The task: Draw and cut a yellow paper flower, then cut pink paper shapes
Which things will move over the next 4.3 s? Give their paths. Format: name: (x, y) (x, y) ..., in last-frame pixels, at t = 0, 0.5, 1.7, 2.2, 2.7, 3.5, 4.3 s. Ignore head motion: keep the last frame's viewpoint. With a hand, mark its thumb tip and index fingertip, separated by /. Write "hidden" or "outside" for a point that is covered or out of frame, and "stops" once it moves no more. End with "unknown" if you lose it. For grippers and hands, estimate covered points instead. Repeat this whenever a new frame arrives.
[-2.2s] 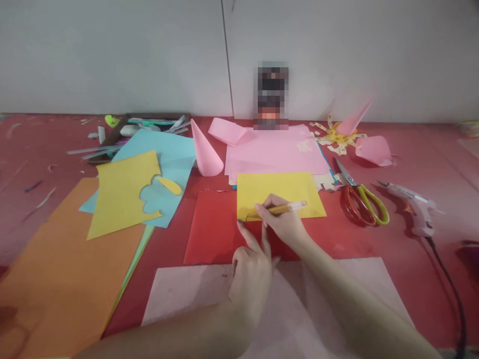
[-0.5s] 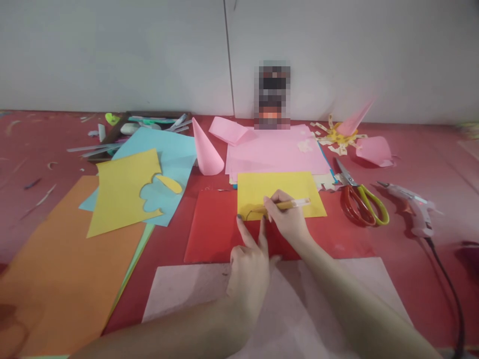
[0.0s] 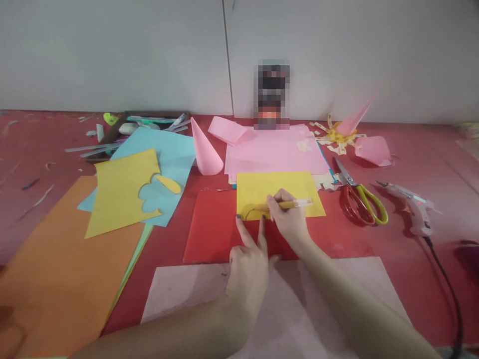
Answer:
yellow pen with white cap: (284, 205) (280, 208) (286, 206) (296, 200) (290, 202) (296, 200) (299, 200)
right hand: (269, 196)/(276, 211) (261, 203)/(270, 216) (270, 197)/(276, 211) (281, 189)/(284, 203) (270, 195)/(279, 208) (276, 192)/(283, 207) (280, 192)/(287, 207)

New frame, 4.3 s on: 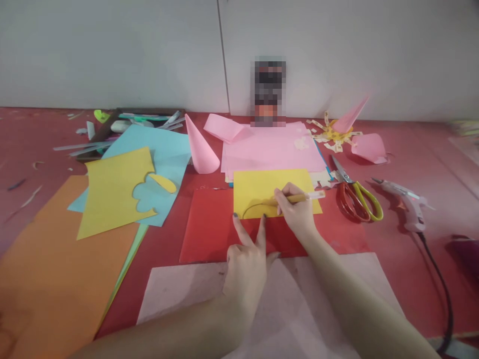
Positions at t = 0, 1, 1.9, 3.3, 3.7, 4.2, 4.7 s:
yellow pen with white cap: (296, 198) (290, 200) (303, 201) (304, 200) (307, 198) (307, 195) (284, 204)
right hand: (277, 190)/(284, 205) (273, 193)/(280, 207) (285, 194)/(294, 207) (287, 194)/(296, 207) (288, 197)/(299, 209) (286, 188)/(295, 203) (262, 198)/(270, 209)

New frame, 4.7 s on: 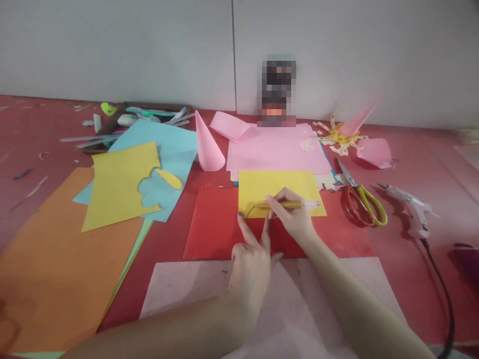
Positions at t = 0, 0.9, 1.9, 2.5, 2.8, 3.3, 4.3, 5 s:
yellow pen with white cap: (290, 204) (284, 208) (294, 206) (297, 206) (315, 204) (303, 195) (280, 201) (274, 209)
left hand: (272, 253)/(270, 219) (273, 252)/(270, 219) (273, 253)/(269, 219) (272, 253)/(268, 219) (272, 252)/(270, 219) (273, 252)/(269, 218) (277, 242)/(270, 221) (265, 245)/(261, 224)
right hand: (268, 197)/(275, 209) (265, 200)/(272, 212) (277, 195)/(283, 209) (280, 196)/(289, 209) (298, 192)/(304, 208) (292, 182)/(287, 195) (272, 197)/(266, 190) (263, 199)/(253, 189)

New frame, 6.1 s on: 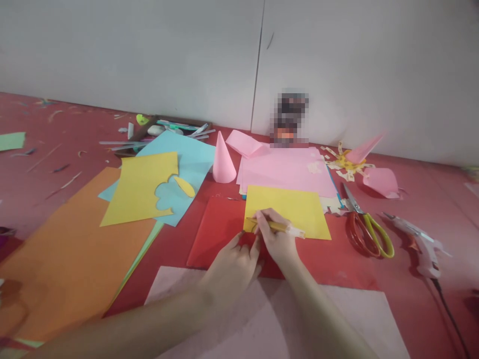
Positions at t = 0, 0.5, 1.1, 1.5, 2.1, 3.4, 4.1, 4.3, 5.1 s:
right hand: (259, 214)/(255, 223) (259, 216)/(254, 223) (259, 217)/(254, 223) (260, 217)/(254, 223) (259, 215)/(264, 229) (253, 218)/(262, 232) (254, 217)/(262, 231) (257, 214)/(265, 230) (262, 213)/(269, 227)

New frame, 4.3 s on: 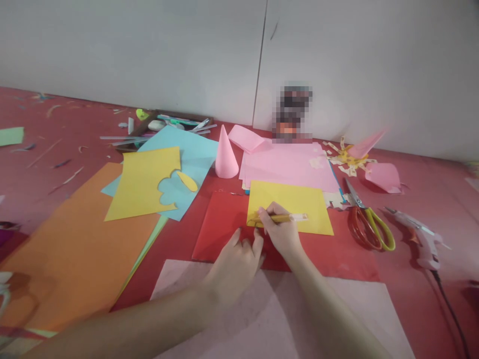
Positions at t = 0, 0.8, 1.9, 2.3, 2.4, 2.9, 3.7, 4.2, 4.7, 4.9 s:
yellow pen with white cap: (279, 218) (281, 217) (287, 212) (285, 211) (285, 211) (295, 209) (295, 214) (286, 210) stops
rectangular yellow paper sheet: (288, 206) (288, 206) (288, 206) (288, 206) (288, 206) (288, 206) (291, 215) stops
right hand: (260, 208)/(268, 224) (265, 207)/(272, 221) (270, 203)/(275, 212) (268, 204)/(276, 217) (269, 205)/(276, 217) (284, 198)/(279, 198) (277, 202)/(271, 210) (270, 202)/(277, 215) stops

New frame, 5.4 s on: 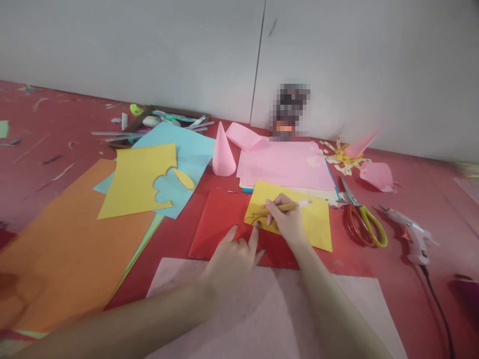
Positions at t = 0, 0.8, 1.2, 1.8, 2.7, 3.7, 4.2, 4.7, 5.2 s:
yellow pen with white cap: (283, 207) (284, 207) (285, 207) (285, 207) (291, 209) (295, 209) (297, 209) (304, 211) (287, 207)
right hand: (267, 200)/(273, 213) (268, 199)/(272, 211) (269, 198)/(274, 211) (269, 199)/(273, 211) (276, 197)/(280, 212) (281, 200)/(286, 213) (282, 202)/(288, 214) (290, 198)/(291, 212) (282, 205)/(277, 197)

